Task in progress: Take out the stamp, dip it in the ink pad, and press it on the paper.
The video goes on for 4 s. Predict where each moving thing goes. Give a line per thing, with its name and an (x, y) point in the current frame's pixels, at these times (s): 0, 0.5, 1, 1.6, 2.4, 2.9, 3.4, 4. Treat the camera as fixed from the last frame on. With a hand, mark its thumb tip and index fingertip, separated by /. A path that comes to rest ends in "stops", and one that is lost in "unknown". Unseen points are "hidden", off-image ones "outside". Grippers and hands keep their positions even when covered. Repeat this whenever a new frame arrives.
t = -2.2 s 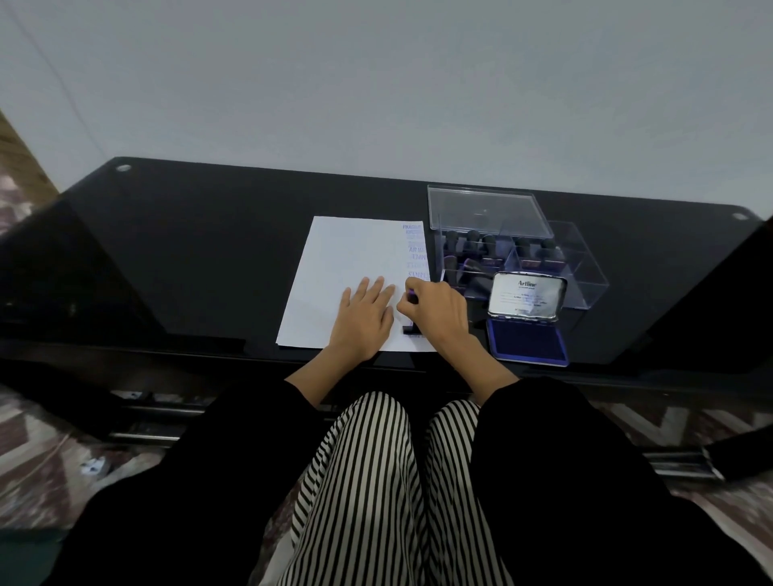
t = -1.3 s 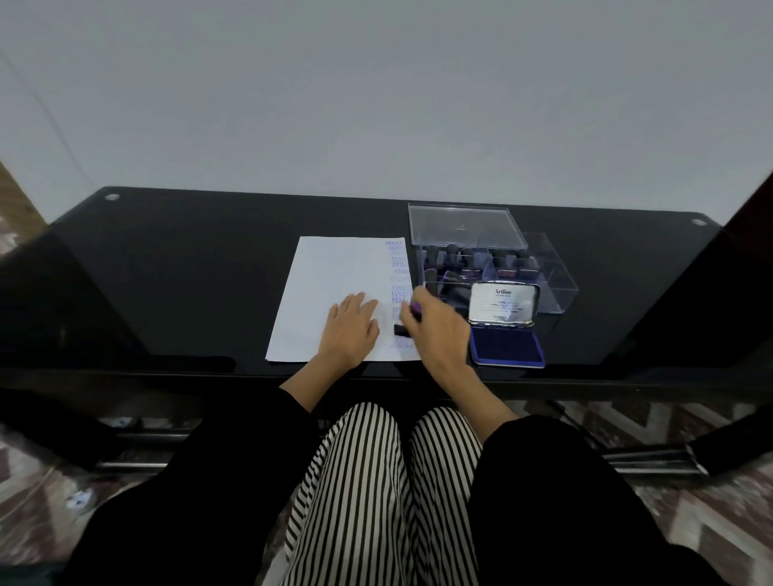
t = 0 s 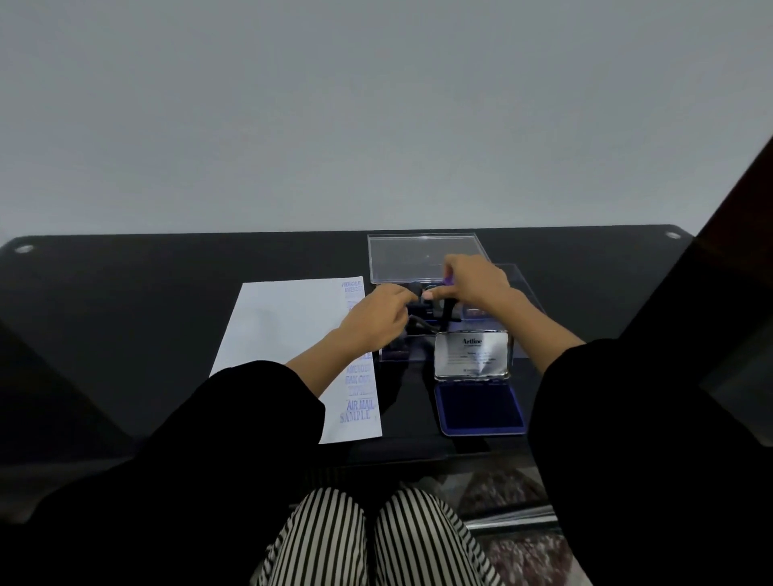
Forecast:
black stamp with purple top: (447, 302) (452, 320) hidden hidden hidden hidden (443, 323) (443, 323)
black stamp with purple top: (422, 326) (422, 326) (422, 326) (422, 326) (421, 321) (448, 269) (478, 353) (467, 380)
left hand: (400, 306)/(412, 299) (401, 312)/(413, 290) (402, 313)/(410, 289) (401, 316)/(409, 290) (400, 310)/(402, 288) (385, 310)/(393, 292) (404, 390)/(414, 371) (422, 402)/(423, 369)
right hand: (420, 294)/(448, 281) (434, 306)/(456, 294) (428, 300)/(444, 286) (441, 307)/(444, 295) (402, 329)/(420, 314) (438, 289)/(454, 264) (472, 381)/(479, 371) (465, 383)/(472, 387)

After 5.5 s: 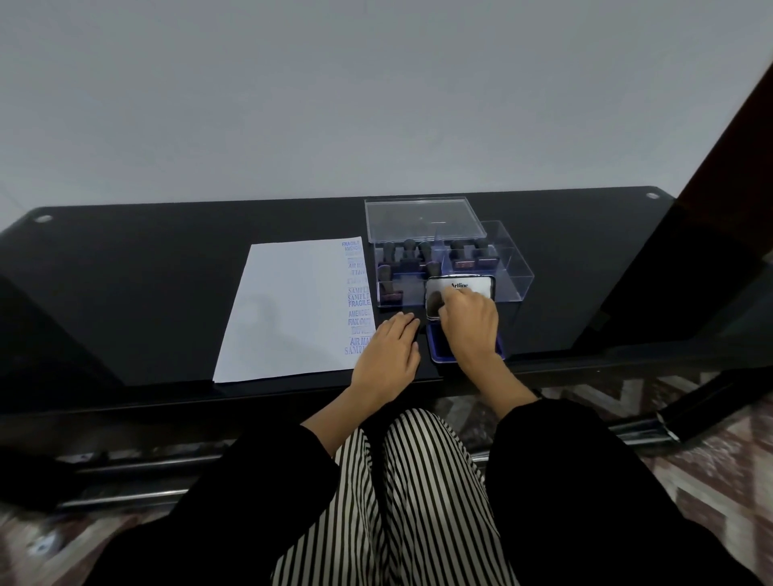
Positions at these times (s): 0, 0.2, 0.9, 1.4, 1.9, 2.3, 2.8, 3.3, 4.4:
black stamp with purple top: hidden hidden hidden hidden hidden hidden hidden (415, 303) (347, 351)
left hand: (416, 337)/(417, 311) (416, 338)/(417, 311) (416, 338)/(417, 311) (417, 337)/(418, 310) (416, 338)/(417, 310) (415, 337)/(416, 310) (416, 338)/(417, 311) (348, 301)/(356, 286) (332, 332)/(328, 306)
right hand: (456, 327)/(452, 322) (458, 324)/(453, 322) (456, 321)/(454, 321) (458, 317)/(457, 323) (460, 318)/(462, 332) (447, 292)/(450, 303) (448, 296)/(451, 309) (398, 293)/(413, 304) (341, 334)/(353, 340)

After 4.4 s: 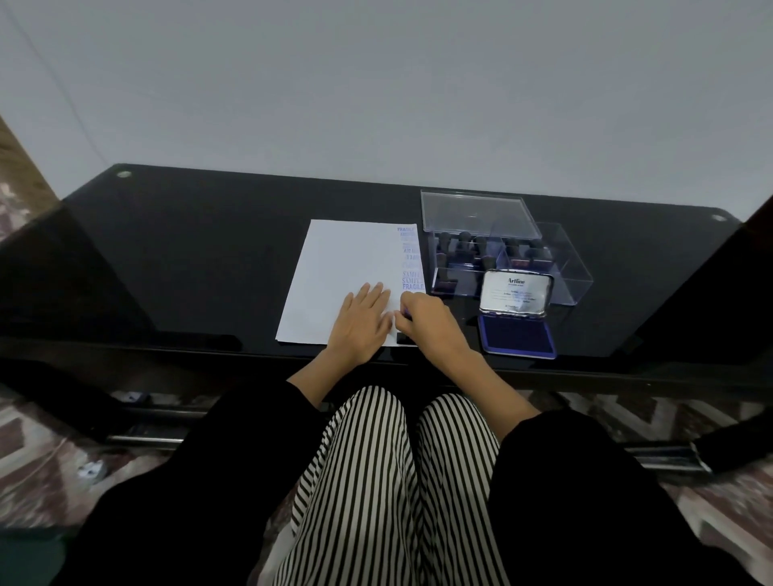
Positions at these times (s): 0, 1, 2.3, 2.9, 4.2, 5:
black stamp with purple top: (405, 329) (404, 328) (403, 327) (442, 281) (471, 256) (468, 266)
left hand: (388, 310)/(385, 286) (390, 311)/(386, 286) (390, 311)/(387, 286) (389, 291)/(391, 277) (450, 244)/(449, 230) (434, 233)/(436, 215)
right hand: (399, 312)/(411, 319) (402, 302)/(408, 315) (402, 302)/(408, 315) (432, 265)/(440, 276) (465, 256)/(467, 246) (437, 260)/(454, 249)

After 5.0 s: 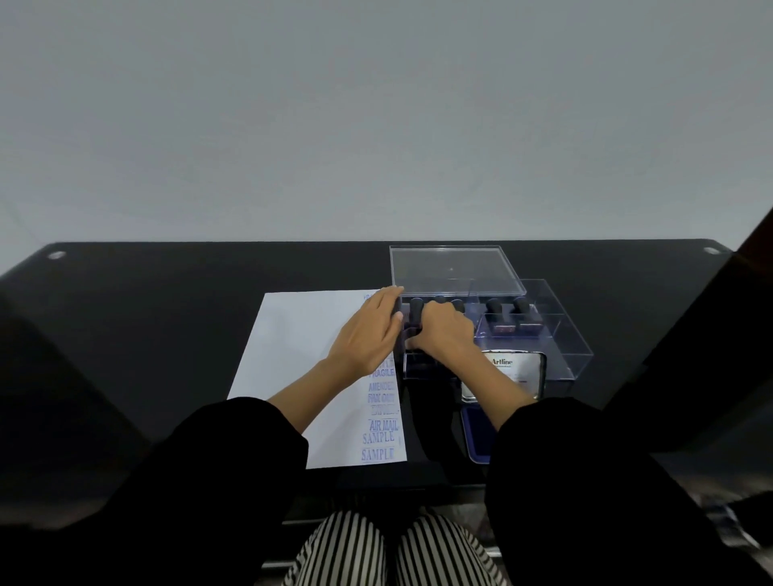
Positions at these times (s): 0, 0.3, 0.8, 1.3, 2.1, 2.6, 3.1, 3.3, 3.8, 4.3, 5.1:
black stamp with purple top: (418, 344) (438, 321) (523, 343) (519, 410) (522, 426) (522, 425) (522, 425) hidden hidden hidden (536, 432)
left hand: (399, 310)/(401, 285) (394, 316)/(400, 291) (441, 368)/(451, 341) (461, 436)/(462, 395) (461, 436)/(460, 393) (466, 437)/(462, 394) (462, 436)/(460, 394) (465, 436)/(460, 394) (467, 452)/(461, 393) (466, 452)/(461, 394) (447, 412)/(456, 392)
right hand: (408, 338)/(427, 321) (419, 308)/(437, 304) (506, 363)/(513, 336) (509, 414)/(517, 406) (522, 417)/(533, 439) (511, 408)/(516, 414) (521, 424)/(533, 440) (512, 402)/(522, 419) (498, 371)/(495, 372) (499, 372)/(497, 377) (523, 420)/(539, 414)

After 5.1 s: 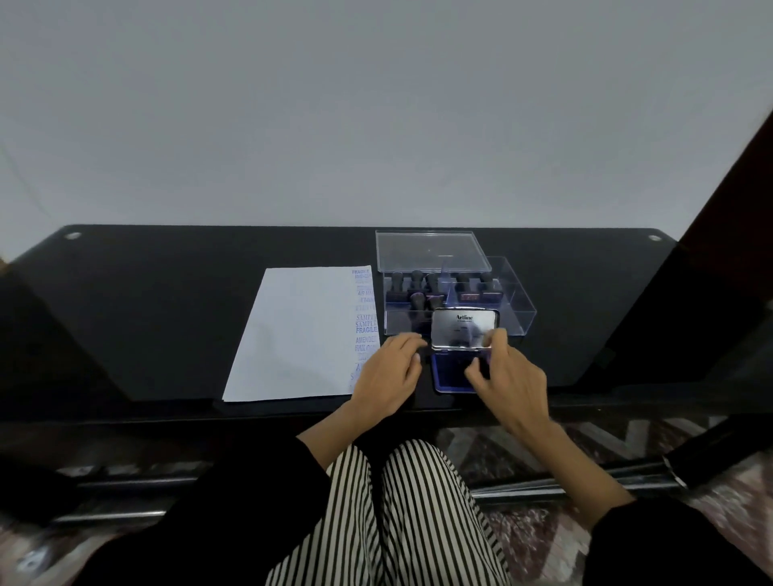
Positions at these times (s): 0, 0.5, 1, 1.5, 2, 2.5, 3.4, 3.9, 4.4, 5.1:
black stamp with purple top: (486, 366) (374, 240) (343, 253) stops
left hand: (417, 352)/(425, 339) (324, 253)/(325, 245) (334, 273)/(329, 254) (333, 277)/(326, 259) stops
right hand: (475, 356)/(487, 351) (361, 225)/(375, 234) (335, 245)/(343, 247) (331, 249)/(339, 252) stops

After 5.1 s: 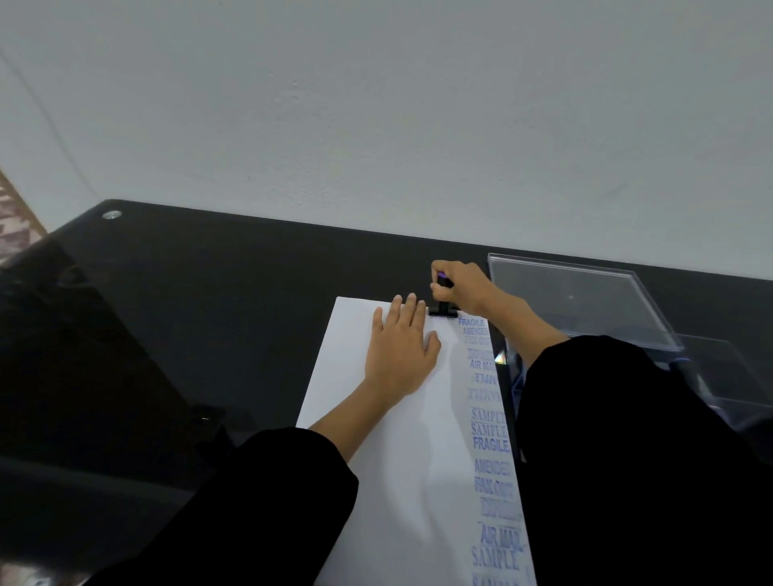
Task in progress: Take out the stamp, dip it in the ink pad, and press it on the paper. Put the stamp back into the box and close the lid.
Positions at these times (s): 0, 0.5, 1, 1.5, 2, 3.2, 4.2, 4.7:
black stamp with purple top: (443, 297) (504, 271) (587, 362) (590, 425) (570, 434) (547, 425) hidden hidden
left hand: (434, 327)/(420, 295) (450, 324)/(438, 292) (533, 400)/(525, 361) (553, 450)/(529, 385) (553, 446)/(537, 382) (547, 452)/(533, 382) (694, 487)/(690, 434) (676, 462)/(673, 439)
right hand: (430, 288)/(437, 290) (493, 254)/(511, 250) (559, 343)/(597, 334) (563, 420)/(583, 396) (548, 420)/(563, 413) (546, 404)/(547, 395) (746, 498)/(729, 446) (767, 483)/(729, 451)

